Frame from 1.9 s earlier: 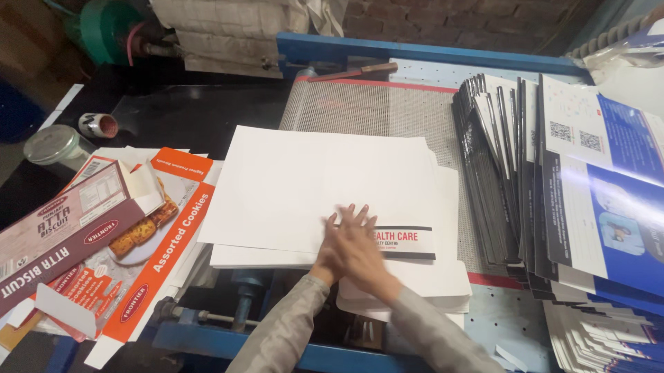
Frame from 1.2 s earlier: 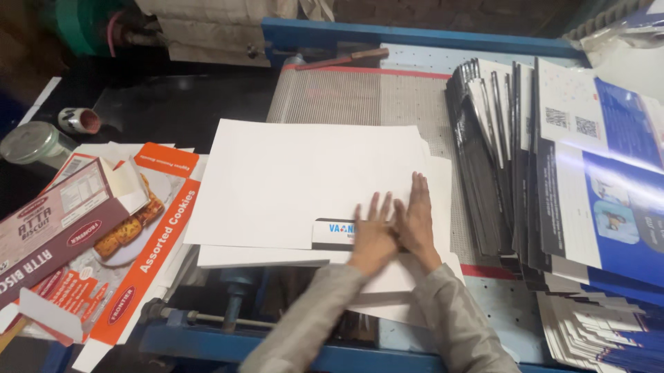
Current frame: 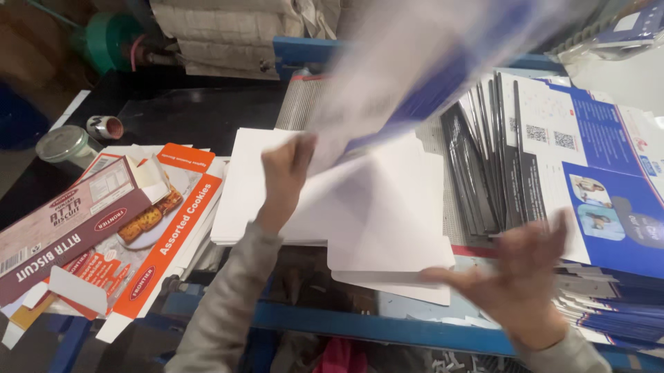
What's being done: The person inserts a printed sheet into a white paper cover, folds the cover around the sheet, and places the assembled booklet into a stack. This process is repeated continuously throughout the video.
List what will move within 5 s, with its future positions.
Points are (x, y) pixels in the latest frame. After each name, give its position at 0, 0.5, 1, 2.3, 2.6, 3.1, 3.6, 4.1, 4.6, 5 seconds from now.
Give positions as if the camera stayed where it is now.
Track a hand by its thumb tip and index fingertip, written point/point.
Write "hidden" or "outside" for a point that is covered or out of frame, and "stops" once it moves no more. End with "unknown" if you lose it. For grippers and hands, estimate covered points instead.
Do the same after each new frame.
white and blue printed paper folder: (425, 67) (639, 112) (514, 167) stops
white and blue printed paper folder: (337, 197) (337, 197) (337, 197) (324, 182) (324, 176) (346, 155) (325, 153) (326, 149) (318, 146) (321, 145)
left hand: (312, 141)/(306, 153) (482, 205)/(457, 164) (352, 300)/(361, 238) (384, 214)/(378, 194) (338, 238)/(320, 204) (300, 201)/(290, 169) (303, 234)/(300, 226) (295, 246)/(288, 219) (325, 230)/(327, 223) (328, 231)/(329, 228)
right hand: (434, 279)/(467, 254) (619, 240)/(603, 215) (514, 274)/(533, 218) (403, 209)/(404, 192) (420, 216)/(436, 203) (393, 233)/(386, 232) (307, 232)/(307, 226) (318, 231)/(315, 221) (334, 223)/(333, 213) (329, 224)/(329, 223)

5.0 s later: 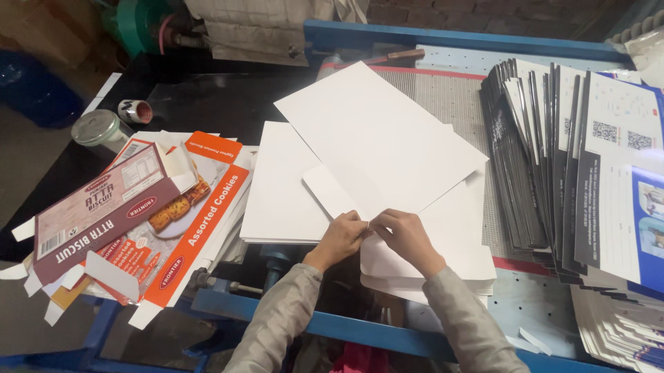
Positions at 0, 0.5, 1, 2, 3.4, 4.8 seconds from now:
white and blue printed paper folder: (381, 147) (381, 148) (386, 149) (353, 177) (351, 178) outside
left hand: (370, 233)/(371, 229) (370, 232)/(369, 227) (375, 232)/(372, 226) (371, 216)/(360, 202) (377, 210)/(373, 187) (549, 146)/(528, 130)
right hand: (373, 226)/(373, 225) (373, 226)/(369, 222) (387, 227)/(392, 221) (458, 234)/(462, 233) (413, 216)/(423, 182) outside/(651, 247)

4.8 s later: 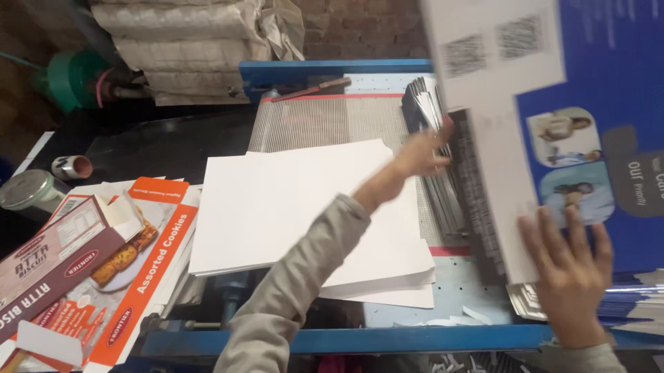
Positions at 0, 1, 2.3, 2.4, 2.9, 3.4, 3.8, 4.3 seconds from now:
white and blue printed paper folder: (571, 119) (528, 168) stops
white and blue printed paper folder: (301, 209) (313, 204) (308, 204) (305, 203) (325, 164) (323, 156) (324, 152) (328, 151)
left hand: (442, 148)/(431, 137) (348, 305)/(349, 249) (326, 249)/(316, 220) (318, 246)/(314, 226) (284, 233)/(289, 209) (309, 235)/(299, 227) (310, 232)/(298, 223) (311, 236)/(298, 208)
right hand: (539, 242)/(521, 217) (412, 287)/(398, 250) (409, 228)/(421, 221) (417, 234)/(422, 230) (326, 251)/(316, 247) (310, 228)/(314, 223) (313, 223)/(313, 220) (329, 224)/(326, 216)

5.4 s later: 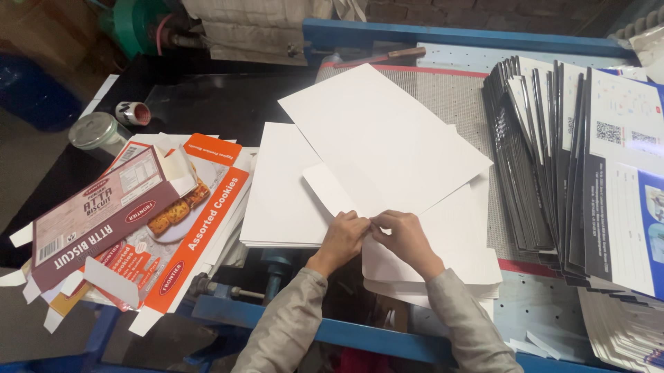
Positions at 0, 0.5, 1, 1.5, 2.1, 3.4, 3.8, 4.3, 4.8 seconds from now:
white and blue printed paper folder: (384, 148) (384, 150) (381, 147) (369, 161) (361, 179) (370, 154) (379, 172) (380, 192) (374, 199)
left hand: (367, 229)/(368, 229) (370, 225)/(369, 224) (373, 222)/(370, 218) (419, 243)/(416, 232) (383, 218)/(386, 198) (437, 217)/(446, 197) (433, 246)/(437, 220) (450, 280)/(440, 269) (443, 255)/(432, 261)
right hand: (375, 227)/(373, 221) (376, 223)/(375, 215) (421, 262)/(419, 258) (436, 240)/(438, 236) (470, 233)/(476, 227) (431, 175)/(449, 144) (444, 277)/(444, 252) (442, 268)/(447, 268) (430, 266)/(431, 268)

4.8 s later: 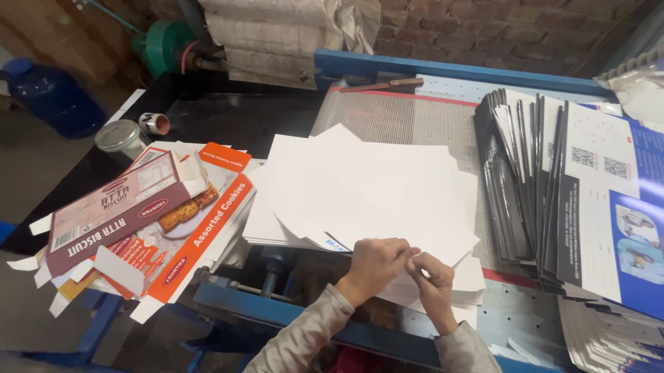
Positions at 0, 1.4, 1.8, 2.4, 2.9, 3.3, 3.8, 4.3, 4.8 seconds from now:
white and blue printed paper folder: (358, 197) outside outside outside (636, 206) stops
white and blue printed paper folder: (265, 223) (265, 223) (265, 223) (265, 223) (361, 204) (359, 197) (348, 208) (355, 200) (432, 172)
left hand: (416, 249)/(406, 255) (532, 200)/(534, 186) (594, 123)/(592, 142) (415, 282)/(408, 246) (394, 316)/(400, 256) (375, 239)/(368, 236) (410, 239)/(408, 215) (354, 245)/(355, 221) (356, 233)/(362, 217)
right hand: (407, 265)/(408, 266) outside (655, 266)/(646, 237) (599, 300)/(594, 272) (454, 310)/(452, 270) (466, 246)/(466, 247) (427, 235)/(431, 208) (468, 261)/(470, 254) (373, 249)/(366, 243)

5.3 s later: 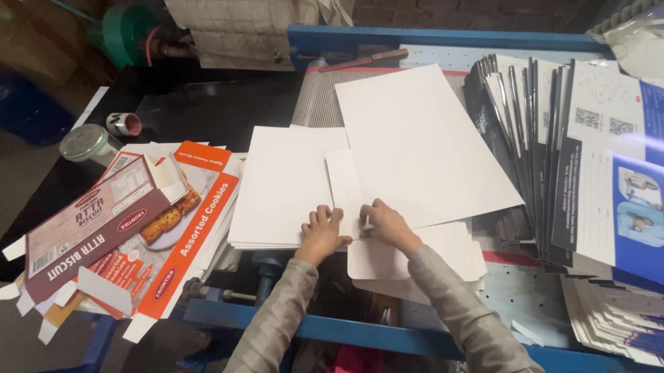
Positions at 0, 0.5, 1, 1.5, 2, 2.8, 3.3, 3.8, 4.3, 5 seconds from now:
white and blue printed paper folder: (420, 150) (411, 155) (393, 150) (372, 148) (365, 149) (372, 160) (381, 179) (344, 169) (343, 159) (363, 166)
left hand: (351, 242)/(341, 214) (363, 233)/(365, 224) (359, 232)/(359, 225) (360, 232)/(356, 230) (359, 231)/(353, 230) (366, 236)/(358, 232) (415, 249)/(404, 240) (368, 214)/(353, 189) (355, 214)/(361, 194) (400, 217)/(400, 189)
right hand: (362, 235)/(365, 222) (374, 230)/(374, 222) (361, 229)/(362, 226) (360, 228)/(360, 225) (358, 229)/(358, 225) (399, 231)/(406, 229) (421, 248)/(425, 246) (438, 226)/(442, 228) (346, 212)/(358, 181) (394, 243)/(411, 206)

